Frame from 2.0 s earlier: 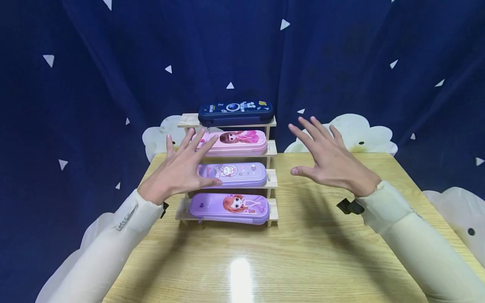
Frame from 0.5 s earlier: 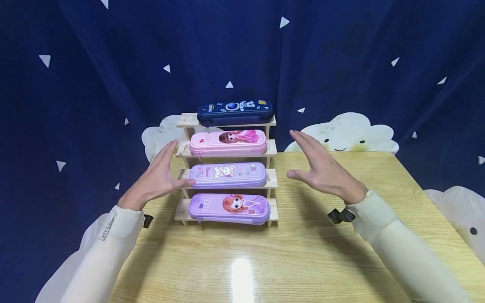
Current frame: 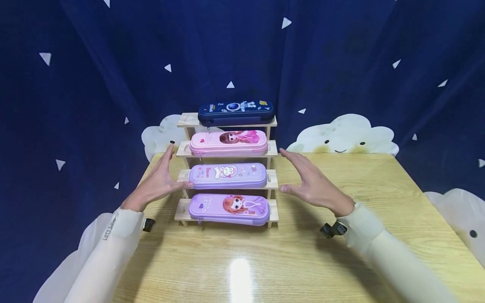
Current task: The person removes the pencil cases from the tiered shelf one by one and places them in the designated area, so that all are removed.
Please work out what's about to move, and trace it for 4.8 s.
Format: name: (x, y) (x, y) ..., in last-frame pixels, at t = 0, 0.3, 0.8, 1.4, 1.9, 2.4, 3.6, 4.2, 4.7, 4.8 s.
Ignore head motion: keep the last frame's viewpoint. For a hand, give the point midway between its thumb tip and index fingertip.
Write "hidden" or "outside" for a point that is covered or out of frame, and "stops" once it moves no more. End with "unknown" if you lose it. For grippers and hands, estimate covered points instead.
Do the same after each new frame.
left hand: (185, 163) (185, 167) (192, 176) stops
right hand: (281, 168) (275, 180) (271, 190) (262, 204) (253, 208) (249, 209) (244, 209) stops

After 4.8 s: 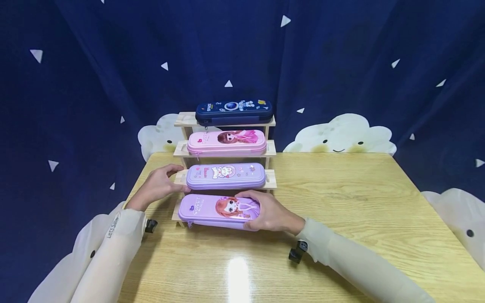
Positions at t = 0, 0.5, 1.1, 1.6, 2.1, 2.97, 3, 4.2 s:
purple pencil case with red-haired girl: (221, 211) (223, 201) (241, 166) (257, 141) (281, 121) (316, 114) (317, 115) (308, 149)
right hand: (242, 212) (247, 202) (265, 171) (280, 148) (300, 132) (330, 125) (330, 125) (317, 157)

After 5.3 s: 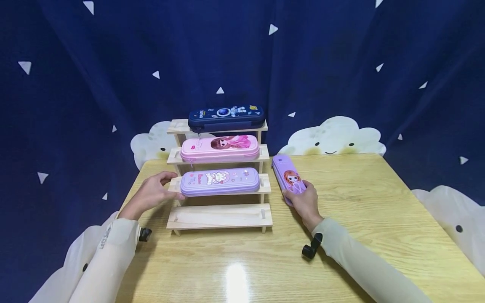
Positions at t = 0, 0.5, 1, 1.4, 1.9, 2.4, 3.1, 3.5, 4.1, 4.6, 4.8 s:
right hand: (297, 186) (296, 187) (309, 166) (322, 140) (311, 120) (276, 120) (241, 160) (238, 175) (239, 180) stops

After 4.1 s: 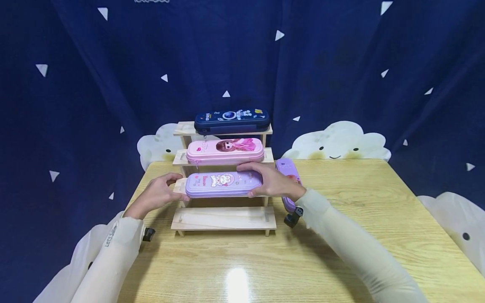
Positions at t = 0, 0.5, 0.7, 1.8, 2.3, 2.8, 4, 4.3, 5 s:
lavender pencil case with bunny: (224, 184) (224, 185) (223, 186) (224, 187) (223, 189) (225, 180) (267, 119) (287, 113) (328, 122)
right hand: (243, 182) (243, 184) (242, 184) (243, 187) (244, 186) (246, 178) (287, 127) (304, 119) (340, 130)

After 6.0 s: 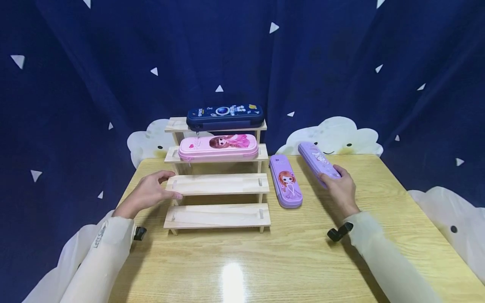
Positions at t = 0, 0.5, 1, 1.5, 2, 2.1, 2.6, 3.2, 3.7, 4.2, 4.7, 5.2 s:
lavender pencil case with bunny: (319, 164) (309, 175) (305, 177) (304, 179) (303, 180) (304, 180) (303, 184) stops
right hand: (330, 169) (319, 179) (314, 186) (311, 187) (311, 188) (312, 188) (323, 175) (351, 133) (346, 83) (296, 86) (252, 119) (240, 141)

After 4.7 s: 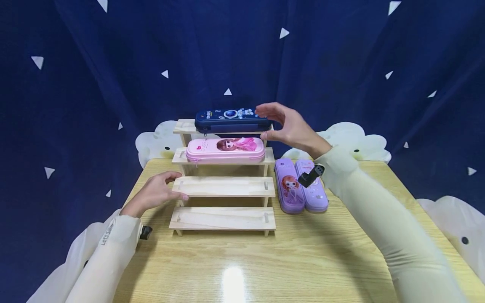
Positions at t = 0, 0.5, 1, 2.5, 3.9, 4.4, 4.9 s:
pink pencil case with princess: (226, 150) (225, 150) (224, 154) (227, 156) (272, 134) (308, 117) (334, 120)
right hand: (260, 122) (248, 144) (248, 149) (246, 156) (293, 139) (327, 125) (349, 129)

